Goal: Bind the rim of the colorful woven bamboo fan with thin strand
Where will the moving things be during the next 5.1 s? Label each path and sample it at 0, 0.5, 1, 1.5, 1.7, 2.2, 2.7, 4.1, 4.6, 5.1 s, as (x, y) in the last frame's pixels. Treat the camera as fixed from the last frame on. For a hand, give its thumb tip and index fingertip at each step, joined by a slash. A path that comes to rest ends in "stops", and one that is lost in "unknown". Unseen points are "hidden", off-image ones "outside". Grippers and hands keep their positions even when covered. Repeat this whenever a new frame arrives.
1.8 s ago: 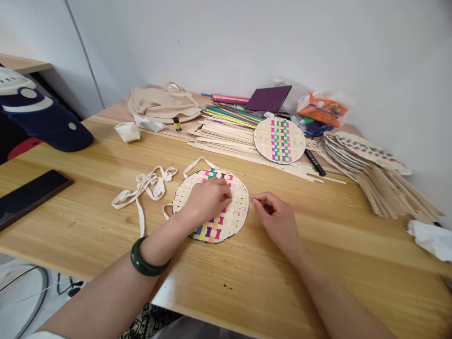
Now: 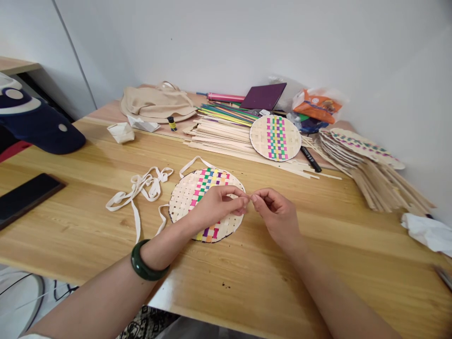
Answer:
right hand: (253, 197)/(253, 203) (259, 194)/(257, 198) (260, 193)/(257, 194) (256, 193)/(253, 194) (256, 194)/(253, 196) (260, 191)/(256, 194) (258, 195)/(257, 199) stops

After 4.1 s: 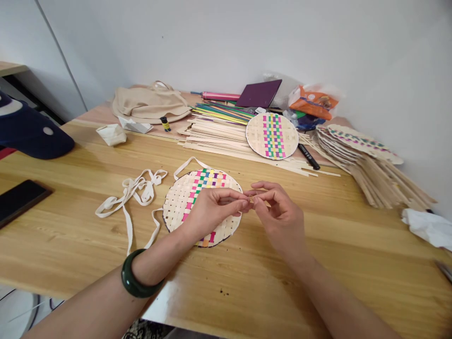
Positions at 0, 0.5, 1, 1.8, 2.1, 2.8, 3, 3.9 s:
needle with thin thread: (251, 200) (249, 198) (249, 198) (247, 199) (247, 199) (243, 202) stops
left hand: (253, 204)/(251, 202) (252, 204)/(251, 202) (250, 203)/(250, 201) (251, 204)/(251, 207) (248, 200)/(250, 197) (244, 192)/(244, 195) (247, 194)/(250, 196) (244, 191)/(241, 195)
right hand: (254, 200)/(253, 204) (253, 199)/(250, 203) (254, 198)/(251, 201) (250, 199)/(249, 201) (248, 201)/(247, 206) (245, 202)/(243, 207) (245, 202)/(246, 208) (242, 205)/(240, 206)

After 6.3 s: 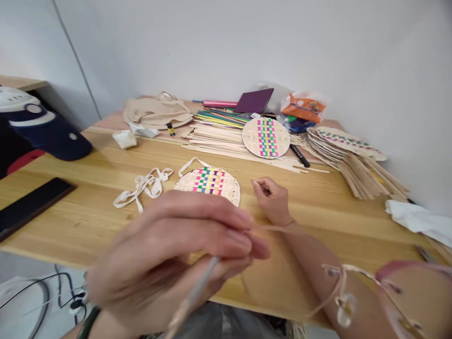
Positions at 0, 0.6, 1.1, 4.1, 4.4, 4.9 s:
pink rimless eyeglasses: (350, 278) (212, 224) (215, 216) (101, 152) (106, 158) (106, 158)
cream fabric ribbon: (143, 186) (143, 186) (143, 186) (143, 186) (125, 180) (134, 179)
left hand: (221, 256)/(227, 252) (171, 201)/(175, 178) (188, 195)/(199, 168) (117, 143)/(118, 144) (150, 191)/(145, 179) (175, 167)/(178, 160)
right hand: (254, 183)/(253, 190) (251, 182)/(253, 189) (244, 187)/(243, 193) (245, 186)/(245, 190) stops

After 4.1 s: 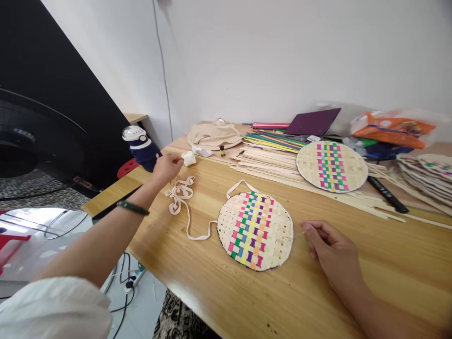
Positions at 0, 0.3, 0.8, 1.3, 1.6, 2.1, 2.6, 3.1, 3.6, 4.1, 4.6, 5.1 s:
cream fabric ribbon: (180, 195) (186, 194) (196, 198) (208, 194) stops
needle with thin thread: (299, 234) (299, 234) (302, 234) (303, 224) (301, 228) (302, 221) (293, 220) (297, 224) (302, 226) (297, 225) (293, 219) hidden
left hand: (184, 163)/(184, 163) (201, 207)/(198, 194) (227, 190)/(229, 182) (301, 220)/(307, 216) (309, 227)/(309, 227) (299, 215)/(298, 219) (282, 198)/(281, 202) (231, 166)/(233, 170) (225, 163)/(226, 166) (304, 224)/(298, 230) (280, 199)/(277, 203) (241, 173)/(240, 174)
right hand: (302, 224)/(301, 228) (302, 224)/(301, 229) (307, 227)/(304, 231) (308, 224)/(304, 234) (299, 230)/(298, 241) (328, 220)/(306, 219) (301, 231)/(293, 227) (304, 230)/(298, 231) (306, 228)/(302, 231) (301, 230)/(295, 230) (308, 226)/(301, 238) (360, 209)/(335, 221)

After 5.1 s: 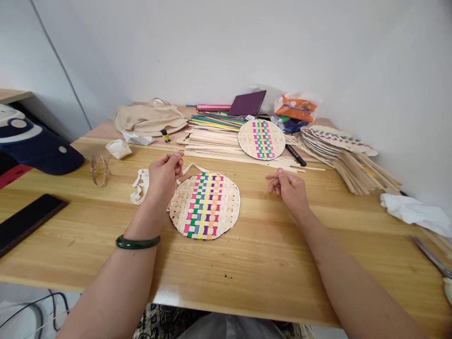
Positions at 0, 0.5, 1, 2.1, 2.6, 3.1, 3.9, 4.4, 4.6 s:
left hand: (184, 155)/(184, 155) (180, 156)/(181, 156) (202, 162)/(201, 164) (246, 186)/(246, 191) (249, 193)/(246, 200) stops
right hand: (278, 166)/(266, 181) (279, 183)/(275, 183) (280, 187)/(279, 192) (253, 192)/(249, 192) (251, 193)/(245, 196) (258, 184)/(252, 186) (254, 186)/(247, 192) (251, 192)/(249, 195) (251, 192)/(250, 195)

